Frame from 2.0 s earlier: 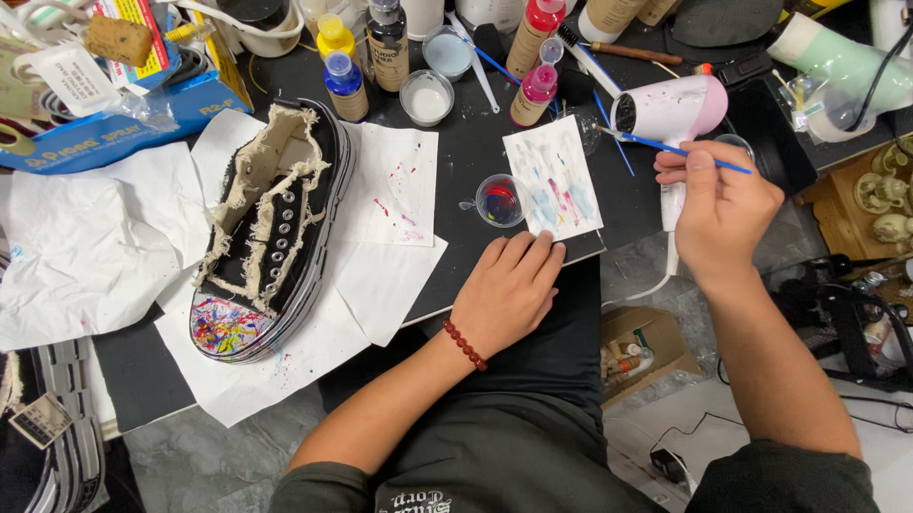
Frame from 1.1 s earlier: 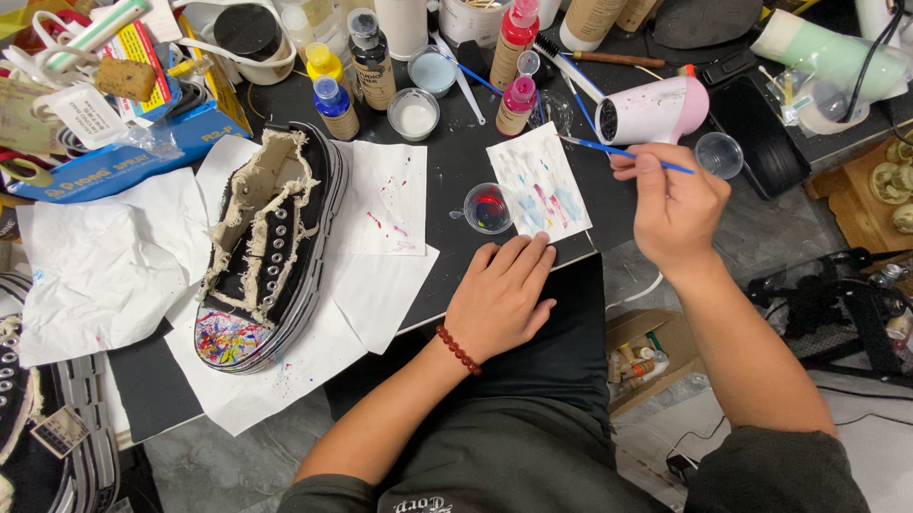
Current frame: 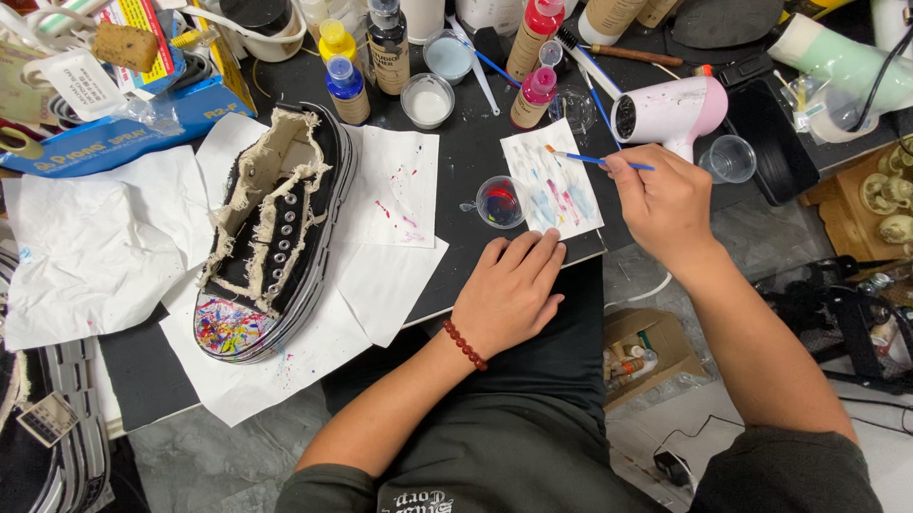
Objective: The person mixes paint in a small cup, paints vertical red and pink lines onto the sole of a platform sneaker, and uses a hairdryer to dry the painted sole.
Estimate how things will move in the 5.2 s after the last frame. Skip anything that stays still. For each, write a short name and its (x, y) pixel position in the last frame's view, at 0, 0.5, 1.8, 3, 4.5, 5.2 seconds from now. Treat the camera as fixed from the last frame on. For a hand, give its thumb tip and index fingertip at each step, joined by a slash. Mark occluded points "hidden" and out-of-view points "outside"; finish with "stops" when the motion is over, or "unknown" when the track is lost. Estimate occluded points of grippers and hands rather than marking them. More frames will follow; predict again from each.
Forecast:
blue-handled flat paintbrush: (599, 160) (629, 158) (653, 162) (625, 173) (420, 291) (405, 280)
small clear cup of mixed paint: (501, 202) (501, 202) (501, 202) (507, 212) (480, 217) (480, 217)
left hand: (556, 300)/(558, 245) (555, 300)/(558, 245) (553, 297)/(557, 245) (508, 226)/(506, 165) (431, 294)/(451, 311) (420, 286)/(427, 310)
right hand: (613, 156)/(613, 160) (646, 150)/(640, 154) (677, 159)/(666, 164) (656, 211)/(648, 185) (561, 171)/(591, 111) (528, 112)/(548, 87)

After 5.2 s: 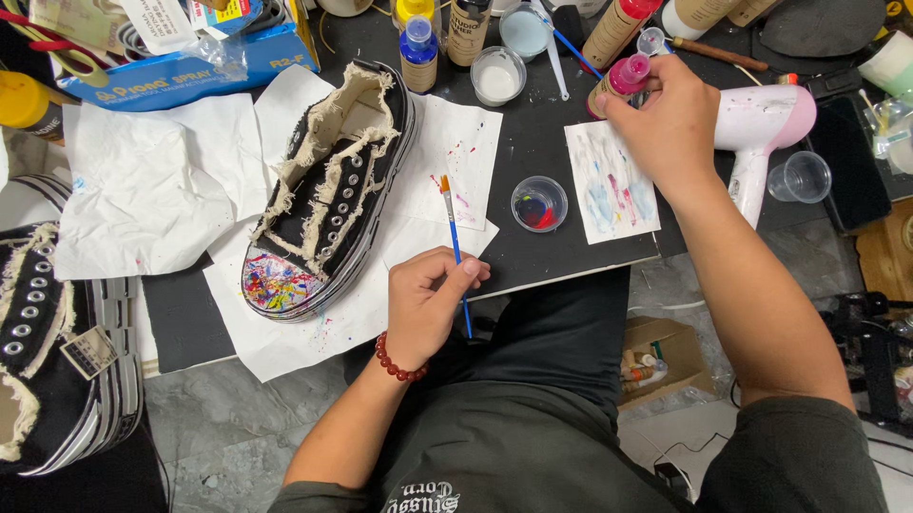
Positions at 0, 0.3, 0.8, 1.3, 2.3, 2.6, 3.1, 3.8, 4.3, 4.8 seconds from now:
blue-handled flat paintbrush: (456, 254) (465, 259) (475, 263) (478, 264) (476, 261) (472, 265) (488, 195) (538, 250) (543, 257) (556, 278)
red paint bottle: (616, 29) (616, 29) (616, 29) (618, 26) (660, 135) (612, 167) (613, 224) (577, 302) (575, 314) (575, 322)
left hand: (471, 262)/(473, 286) (477, 268)/(477, 285) (489, 277)/(469, 294) (494, 278)/(474, 294) (490, 276)/(467, 293) (488, 277)/(468, 295) (509, 219)/(527, 227) (573, 258)/(592, 227) (562, 273)/(576, 255) (578, 294)/(586, 267)
right hand: (605, 101)/(631, 77) (609, 117)/(636, 80) (651, 45)/(643, 7) (630, 46)/(624, 20) (636, 169)/(649, 126) (596, 196)/(608, 146) (606, 246)/(593, 194) (604, 298)/(544, 280) (595, 314)/(532, 293) (583, 322)/(525, 284)

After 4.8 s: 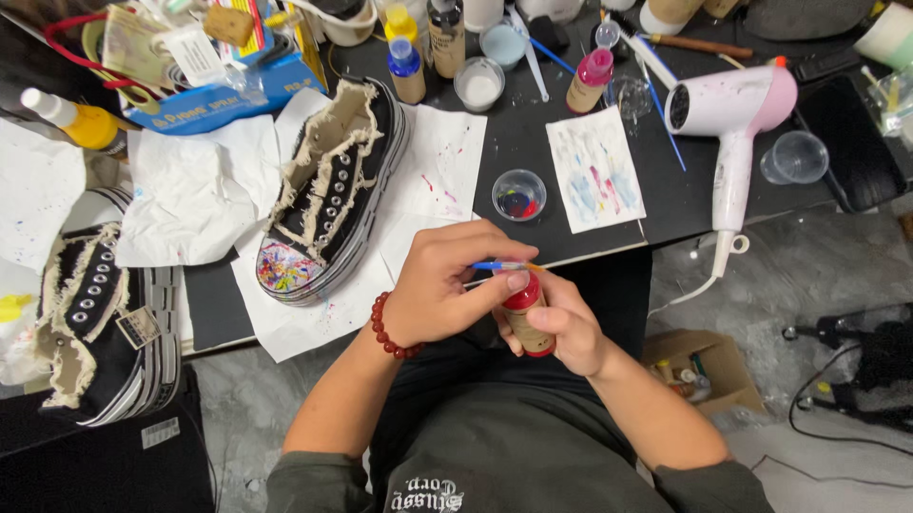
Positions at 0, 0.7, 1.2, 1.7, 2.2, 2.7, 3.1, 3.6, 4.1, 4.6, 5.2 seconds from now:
blue-handled flat paintbrush: (496, 266) (542, 271) (537, 262) (518, 222) (497, 196) (503, 211) (503, 215) (502, 214) (498, 209) (466, 211) (450, 212)
red paint bottle: (526, 311) (522, 318) (522, 326) (530, 335) (590, 197) (573, 194) (558, 193) (553, 194) (575, 192) (581, 180) (522, 114)
small clear cup of mixed paint: (519, 195) (519, 195) (519, 195) (519, 195) (519, 195) (518, 211) (518, 217) (517, 217) (518, 223) (526, 220) (526, 220)
left hand: (515, 278)/(525, 257) (510, 285)/(505, 277) (515, 280)/(499, 283) (524, 242)/(525, 273) (529, 248)/(488, 179) (517, 241)/(471, 160) (515, 246)/(477, 163) (516, 243)/(479, 163) (526, 260)/(481, 166) (494, 227)/(449, 175) (472, 217)/(438, 178)
right hand: (538, 312)/(495, 284) (522, 319)/(497, 290) (528, 327)/(496, 304) (548, 352)/(502, 329) (583, 223)/(596, 183) (587, 218)/(579, 178) (580, 215)/(564, 179) (577, 215)/(561, 181) (574, 224)/(575, 184) (578, 216)/(576, 170) (512, 130)/(529, 86)

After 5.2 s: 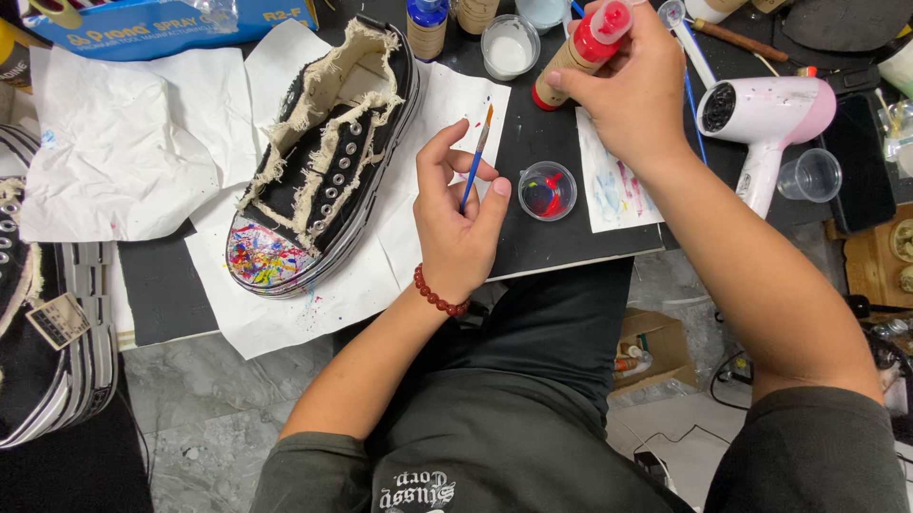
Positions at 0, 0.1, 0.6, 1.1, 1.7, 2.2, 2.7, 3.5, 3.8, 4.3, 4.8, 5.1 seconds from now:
blue-handled flat paintbrush: (472, 174) (475, 173) (587, 188) (791, 26) (719, 104) (703, 109) (753, 76) (731, 63) (749, 56) (750, 76) (700, 159) (633, 178)
red paint bottle: (578, 60) (577, 52) (586, 49) (593, 38) (591, 48) (590, 49) (592, 50) (590, 54) (593, 55) (593, 51) (591, 37) (588, 45)
left hand: (498, 184)/(462, 129) (493, 179)/(470, 139) (565, 231)/(575, 264) (591, 54)/outside (611, 81)/(577, 26) (619, 80)/(577, 8) (612, 81)/(575, 12) (615, 80)/(563, 44) (613, 83)/(565, 46) (611, 81)/(572, 38) (604, 66)/(582, 8) (601, 71)/(581, 23)
right hand: (552, 77)/(588, 23) (549, 73)/(584, 12) (594, 222)/(590, 202) (731, 14)/outside (683, 66)/(680, 58) (663, 66)/(656, 66) (716, 50)/(693, 51) (712, 41)/(683, 65) (726, 36)/(696, 56) (742, 58)/(714, 73) (643, 163)/(652, 155) (595, 182)/(600, 178)

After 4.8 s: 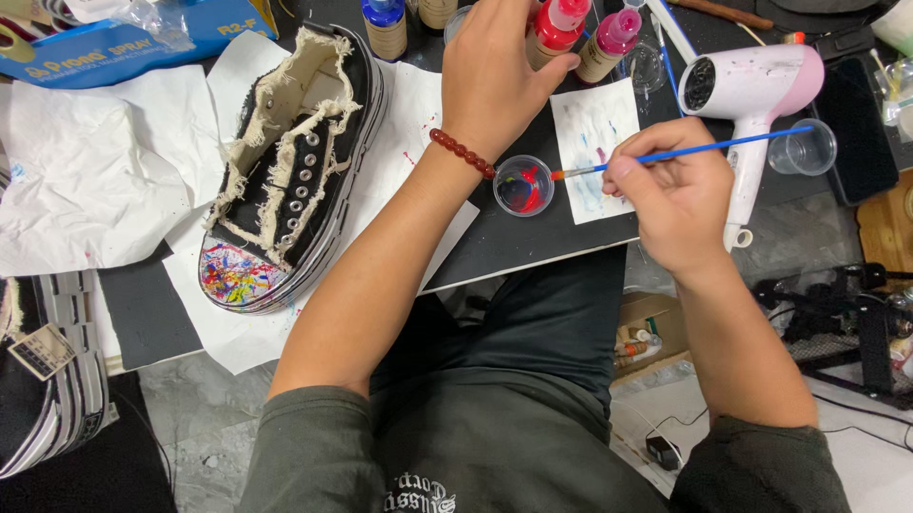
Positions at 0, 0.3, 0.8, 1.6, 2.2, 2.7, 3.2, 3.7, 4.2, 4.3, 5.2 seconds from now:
blue-handled flat paintbrush: (679, 152) (610, 176) (572, 169) (571, 173) (596, 168) (643, 162) (667, 243) (629, 278) (642, 324) (642, 330) (545, 310)
red paint bottle: (556, 29) (555, 37) (557, 44) (558, 47) (562, 44) (565, 32) (577, 17) stops
black platform sneaker with paint-splattered toe: (292, 168) (292, 168) (292, 168) (292, 168) (292, 168) (292, 168) (292, 168) (290, 155) (293, 126) (279, 159) (302, 175)
left hand: (575, 57)/outside (573, 62)/(546, 15) (573, 65)/(545, 30) (572, 65)/(545, 35) (569, 62)/(563, 25) (560, 56)/(565, 15) (429, 301)/(402, 285) (317, 80)/(298, 77) (264, 48)/(254, 44) (292, 83)/(280, 88) (261, 74)/(267, 96)
right hand: (620, 160)/(630, 151) (571, 184)/(576, 178) (543, 184)/(549, 179) (540, 187)/(551, 183) (559, 183)/(563, 181) (598, 168)/(602, 174) (630, 227)/(656, 228) (605, 269)/(626, 262) (652, 332)/(640, 312) (652, 336)/(647, 313) (611, 363)/(569, 328)

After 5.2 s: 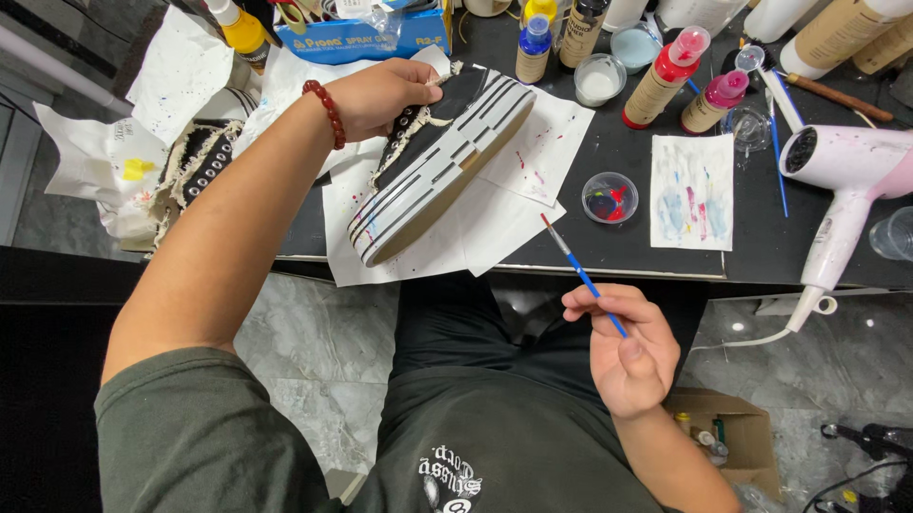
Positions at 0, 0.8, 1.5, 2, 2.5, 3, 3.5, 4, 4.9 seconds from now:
blue-handled flat paintbrush: (586, 281) (559, 250) (563, 266) (539, 241) (497, 249) (493, 249) (495, 242) (524, 238) (462, 264)
left hand: (439, 91)/(437, 104) (429, 92)/(442, 79) (449, 123)/(463, 115) (434, 203)/(433, 193) (498, 248)/(487, 224) (485, 260)/(471, 222) (484, 286)/(478, 260) (521, 259)/(503, 198) (447, 286)/(432, 226)
right hand: (632, 338)/(603, 302) (566, 276)/(562, 264) (576, 298)/(574, 280) (544, 272)/(546, 240) (500, 271)/(498, 263) (495, 259)/(499, 255) (503, 253)/(506, 251) (523, 248)/(528, 247) (465, 272)/(465, 268)

